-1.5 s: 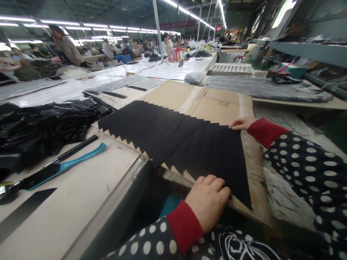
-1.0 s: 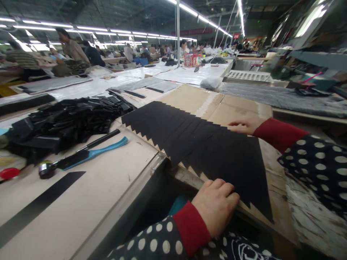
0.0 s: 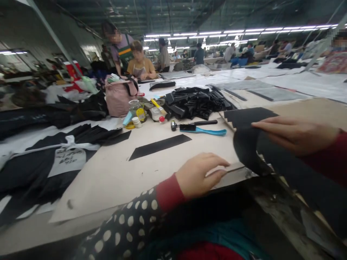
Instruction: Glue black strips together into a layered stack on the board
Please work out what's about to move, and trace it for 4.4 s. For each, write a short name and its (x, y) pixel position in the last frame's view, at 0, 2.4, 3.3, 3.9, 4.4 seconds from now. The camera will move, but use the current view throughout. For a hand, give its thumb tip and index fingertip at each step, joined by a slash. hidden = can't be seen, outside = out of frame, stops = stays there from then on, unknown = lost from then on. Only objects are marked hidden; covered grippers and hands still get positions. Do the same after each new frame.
blue-handled brush: (202, 130) (129, 228) (155, 170) (165, 149) (208, 128)
black slant-ended strip: (247, 144) (174, 159) stops
left hand: (226, 172)/(230, 167) (198, 147)/(195, 149) (189, 143)/(189, 144) (158, 161)/(153, 150) (157, 160)/(155, 152)
right hand: (265, 133)/(249, 127) (153, 235)/(143, 217) (127, 188)/(126, 186) (176, 156)/(172, 152) (221, 137)/(213, 133)

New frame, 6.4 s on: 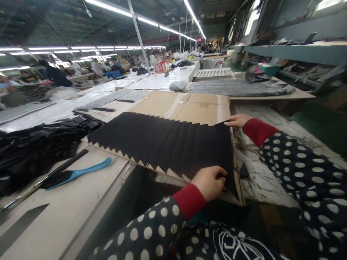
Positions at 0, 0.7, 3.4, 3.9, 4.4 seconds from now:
black slant-ended strip: (21, 227) (21, 227) (138, 113) (149, 106) (150, 104)
left hand: (224, 181)/(228, 176) (224, 185)/(222, 181) (113, 111)/(118, 108) (134, 106)/(137, 105) (136, 104)/(139, 105)
right hand: (224, 124)/(223, 125) (221, 128)/(224, 125) (140, 91)/(141, 92) (154, 92)/(154, 91) (153, 94)/(153, 93)

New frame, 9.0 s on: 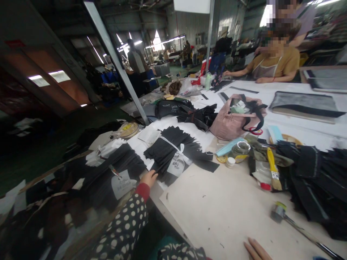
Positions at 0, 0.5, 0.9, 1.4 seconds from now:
bunch of black strips: hidden (138, 170) (252, 238) (285, 240)
left hand: (156, 174)/(156, 174) (132, 164)/(128, 161) (258, 256)/(248, 245) (266, 218)/(261, 214)

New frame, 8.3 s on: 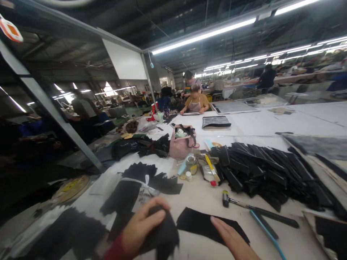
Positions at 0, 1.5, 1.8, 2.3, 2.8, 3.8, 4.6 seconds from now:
blue-handled brush: (268, 233) (268, 233) (268, 233) (268, 233) (265, 231) (212, 220) hidden
bunch of black strips: (206, 225) (214, 240) (214, 232) (215, 219) stops
left hand: (167, 213)/(167, 211) (189, 239)/(191, 232) (187, 234)/(188, 227) (190, 220)/(191, 213) (182, 224)/(184, 218) (187, 233)/(194, 223) (250, 256)/(240, 244)

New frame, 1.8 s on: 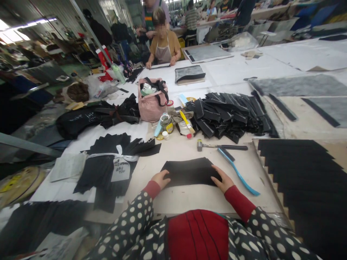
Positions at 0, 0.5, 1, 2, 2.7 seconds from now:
blue-handled brush: (236, 170) (236, 170) (231, 164) (186, 174) hidden
bunch of black strips: (190, 173) (191, 164) stops
left hand: (169, 181)/(169, 176) (170, 171)/(170, 165) (163, 176)/(165, 171) (168, 181)/(174, 172) (216, 180)/(209, 174)
right hand: (213, 178)/(212, 167) (214, 167)/(213, 156) (242, 179)/(241, 176) (200, 187)/(198, 180) unknown

